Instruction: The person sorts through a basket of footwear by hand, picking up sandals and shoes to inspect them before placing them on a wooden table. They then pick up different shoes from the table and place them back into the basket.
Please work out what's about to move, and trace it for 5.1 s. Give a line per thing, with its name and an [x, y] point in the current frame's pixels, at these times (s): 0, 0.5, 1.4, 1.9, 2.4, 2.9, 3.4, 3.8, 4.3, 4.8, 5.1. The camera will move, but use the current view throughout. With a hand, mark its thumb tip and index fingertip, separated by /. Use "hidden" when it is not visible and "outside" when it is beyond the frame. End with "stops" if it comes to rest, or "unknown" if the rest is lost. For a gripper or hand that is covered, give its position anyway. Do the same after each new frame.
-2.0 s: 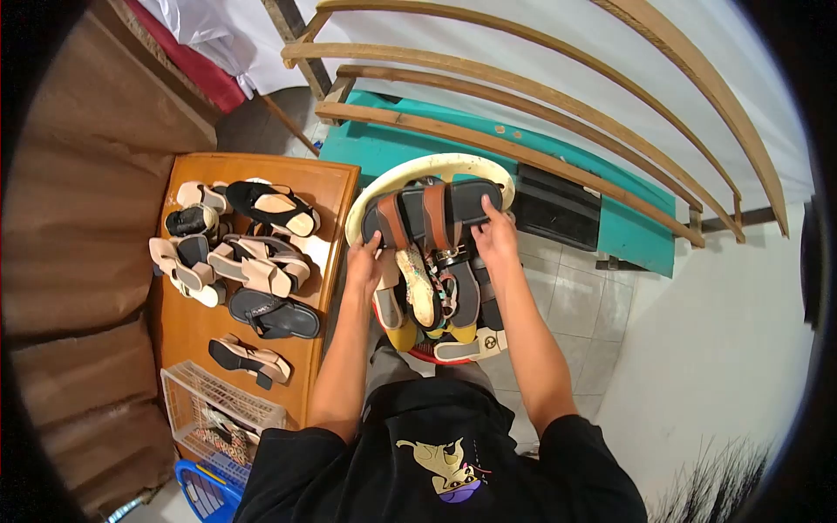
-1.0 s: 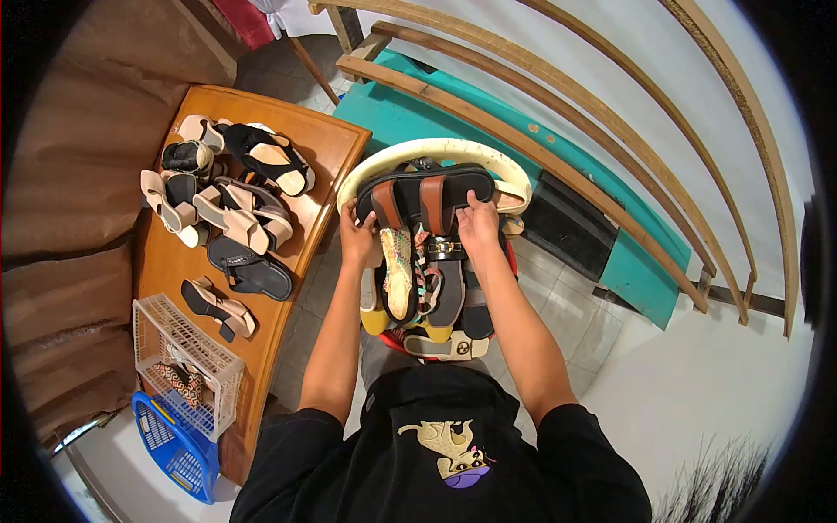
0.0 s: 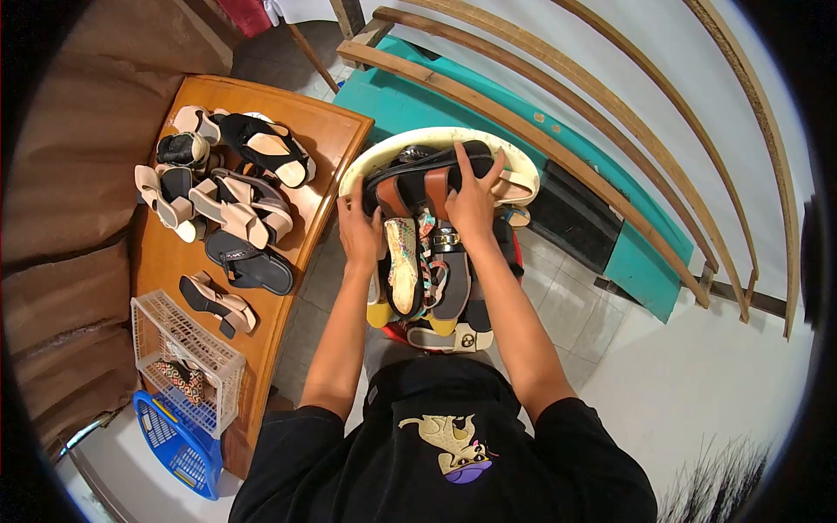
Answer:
beige low-heeled sandals with black soles: [217, 302] [217, 302] [217, 302] [217, 302] [217, 301] [215, 303] [214, 316] [275, 322] [393, 319] [438, 277] [441, 265]
left hand: [376, 209]/[360, 180] [376, 211]/[367, 179] [297, 300]/[281, 279] [188, 311]/[177, 311] [199, 283]/[195, 285] [198, 284]/[205, 284] [191, 301]/[201, 293] [249, 301]/[262, 289] [374, 294]/[387, 278] [429, 244]/[430, 236] [433, 239]/[430, 223]
right hand: [456, 194]/[462, 146] [462, 184]/[461, 150] [336, 286]/[308, 269] [254, 331]/[250, 314] [236, 330]/[252, 311] [228, 330]/[245, 318] [239, 348]/[245, 323] [295, 370]/[313, 335] [398, 374]/[419, 339] [452, 322]/[455, 300] [457, 310]/[461, 289]

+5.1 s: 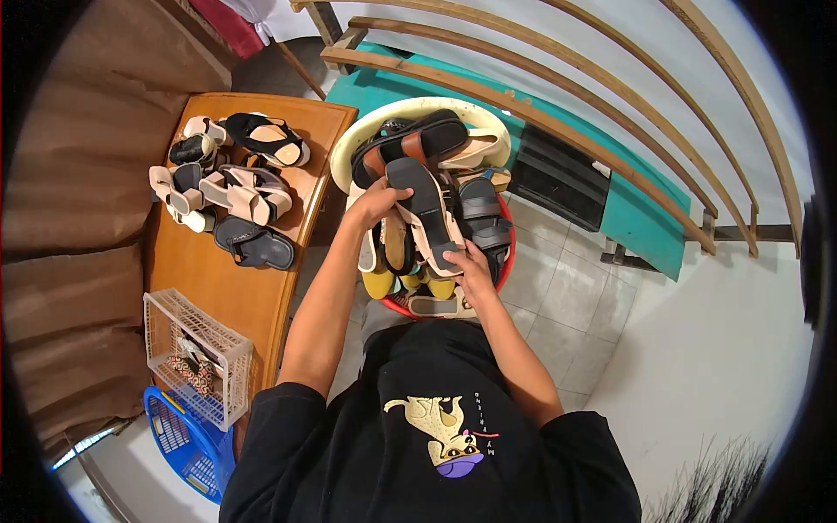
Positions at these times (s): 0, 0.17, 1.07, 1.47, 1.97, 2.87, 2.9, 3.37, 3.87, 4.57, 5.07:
left hand: [413, 190]/[411, 180] [413, 186]/[406, 174] [410, 190]/[397, 155] [405, 196]/[395, 170] [423, 189]/[396, 171] [398, 206]/[385, 188] [396, 210]/[384, 192] [326, 270]/[319, 257] [241, 272]/[234, 264] [227, 236]/[220, 235] [230, 242]/[226, 239]
right hand: [445, 254]/[448, 239] [442, 250]/[447, 233] [440, 251]/[463, 230] [428, 254]/[458, 233] [429, 256]/[457, 231] [426, 259]/[457, 224] [426, 258]/[457, 222] [364, 269]/[368, 237] [286, 271]/[285, 245] [285, 259]/[294, 237] [285, 258]/[295, 244]

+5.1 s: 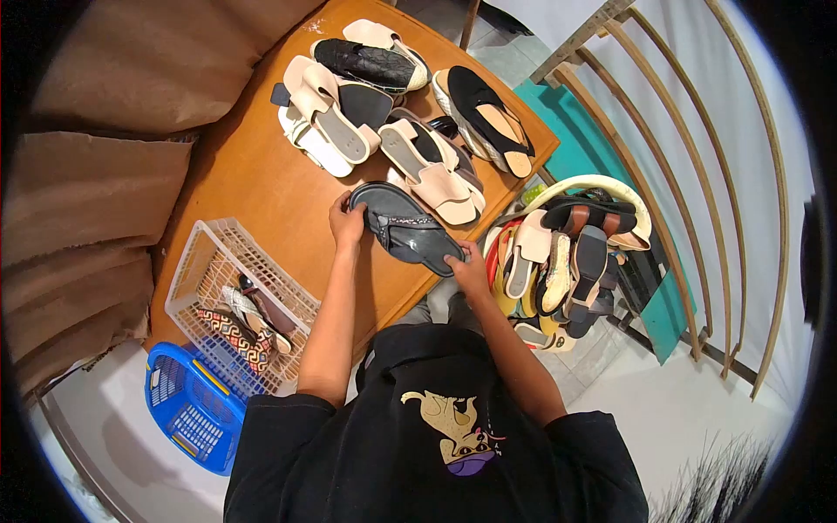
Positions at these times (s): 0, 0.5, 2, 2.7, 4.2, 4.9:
black flip-flops: [407, 229] [409, 247] [616, 347] [608, 298] [594, 286] [608, 297]
left hand: [363, 201]/[350, 191] [362, 217]/[357, 206] [584, 350]/[586, 322] [602, 339]/[595, 328] [586, 314]/[578, 322] [580, 336]/[568, 333]
right hand: [445, 257]/[456, 243] [446, 272]/[449, 261] [657, 353]/[658, 348] [629, 277]/[630, 267] [614, 266]/[625, 261] [620, 292]/[631, 281]

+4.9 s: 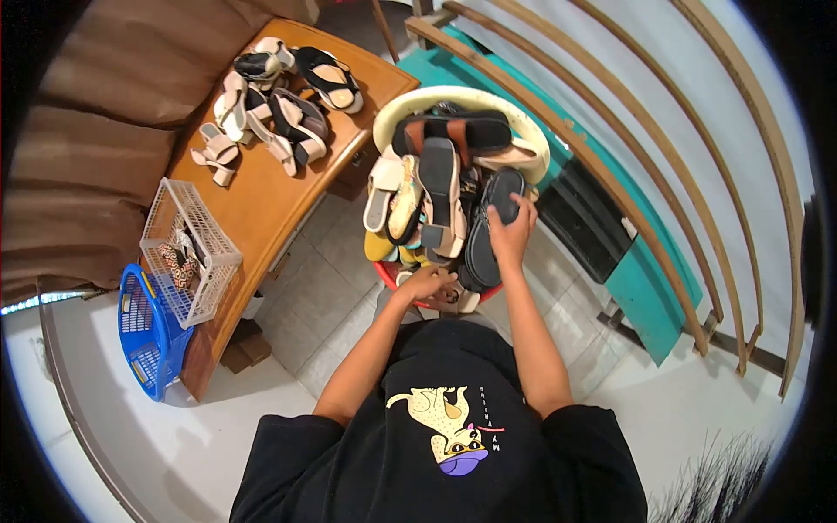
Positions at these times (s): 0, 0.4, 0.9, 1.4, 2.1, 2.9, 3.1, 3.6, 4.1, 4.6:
black flip-flops: [492, 228] [507, 212] stops
cream block-heeled mule: [220, 144] [220, 144] [220, 144] [220, 144] [215, 141] [211, 147] [205, 148] [224, 166] [240, 158] [237, 142]
left hand: [456, 277]/[450, 279] [352, 257]/[352, 251] [243, 232]/[243, 228] [209, 213]/[211, 209] [206, 161]/[208, 169] [196, 166]/[208, 164] [190, 170]/[204, 167] [197, 184]/[215, 177] [200, 180]/[219, 175] [193, 172]/[200, 169]
right hand: [491, 209]/[513, 197] [393, 227]/[403, 213] [258, 236]/[261, 223] [226, 220]/[226, 211] [207, 161]/[208, 140] [202, 162]/[200, 152] [194, 169]/[193, 158] [196, 170]/[205, 156] [216, 154]/[221, 143] [212, 141]/[220, 124]

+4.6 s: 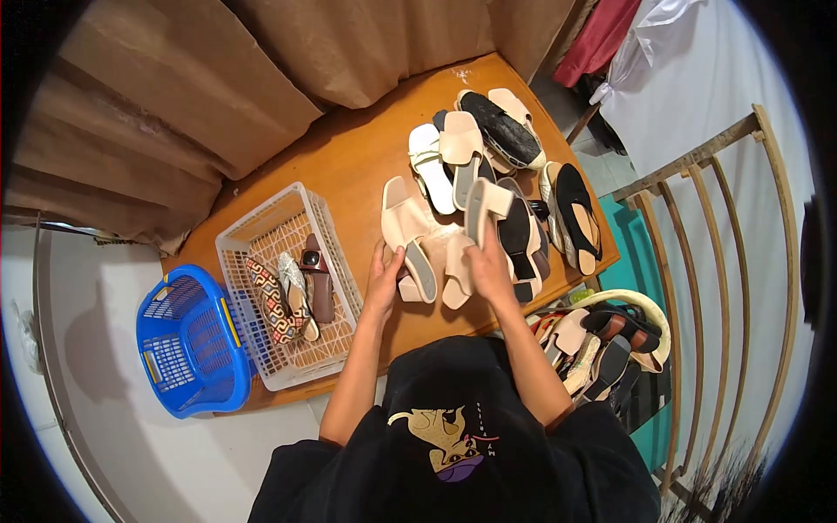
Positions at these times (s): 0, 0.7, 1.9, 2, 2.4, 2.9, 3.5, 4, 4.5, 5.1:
cream block-heeled mule: [408, 238] [413, 242] [445, 288] [467, 304] [531, 390] [583, 424] [638, 407] [630, 386] stops
cream block-heeled mule: [472, 242] [435, 247] [439, 322] [455, 339] [505, 415] [545, 446] [617, 420] [611, 400] stops
left hand: [401, 248]/[397, 236] [415, 237]/[401, 229] [424, 285]/[439, 279] [447, 301]/[458, 296] [522, 385]/[516, 350] [580, 412]/[571, 397] [643, 401]/[647, 372] [629, 373]/[633, 354] [628, 373]/[639, 359] [630, 371]/[642, 360]
right hand: [471, 245]/[478, 216] [432, 254]/[434, 227] [442, 378]/[459, 333] [453, 396]/[471, 355] [486, 455]/[511, 424] [520, 478]/[540, 453] [608, 441]/[618, 429] [613, 417]/[625, 402] stops

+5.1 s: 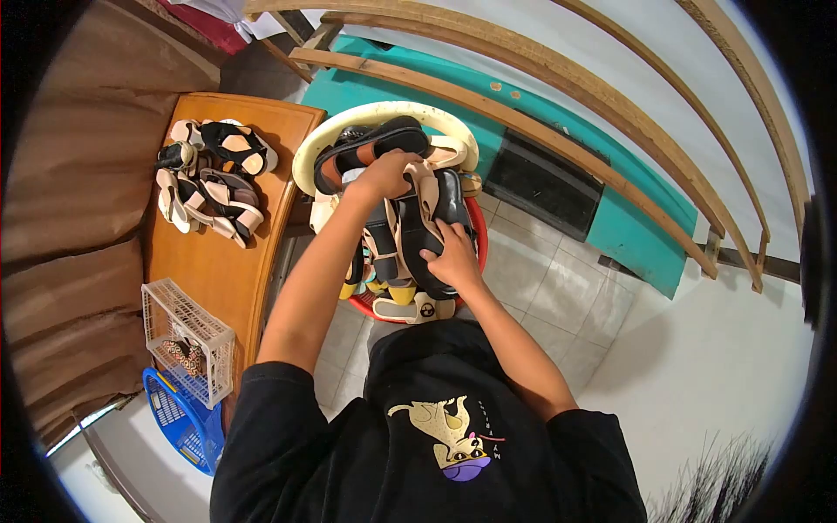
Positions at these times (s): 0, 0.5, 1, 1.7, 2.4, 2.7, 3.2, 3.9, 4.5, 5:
beige and black mules held as a pair: [217, 204] [217, 204] [217, 204] [217, 204] [217, 204] [217, 204] [218, 214] [215, 215] [215, 225] [229, 280]
left hand: [405, 188]/[419, 162] [378, 249]/[368, 220] [380, 262]/[364, 231] [258, 357]/[251, 347] [229, 350]/[228, 343] [214, 294]/[213, 287] [224, 230]/[212, 223] [225, 227]/[211, 218] [217, 242]/[201, 225] [204, 264]/[217, 251]
right hand: [425, 253]/[439, 222] [404, 271]/[408, 229] [400, 268]/[400, 233] [289, 353]/[268, 330] [246, 341]/[229, 325] [227, 283]/[214, 264] [234, 232]/[227, 201] [229, 237]/[224, 206] [226, 265]/[229, 222] [230, 330]/[240, 284]

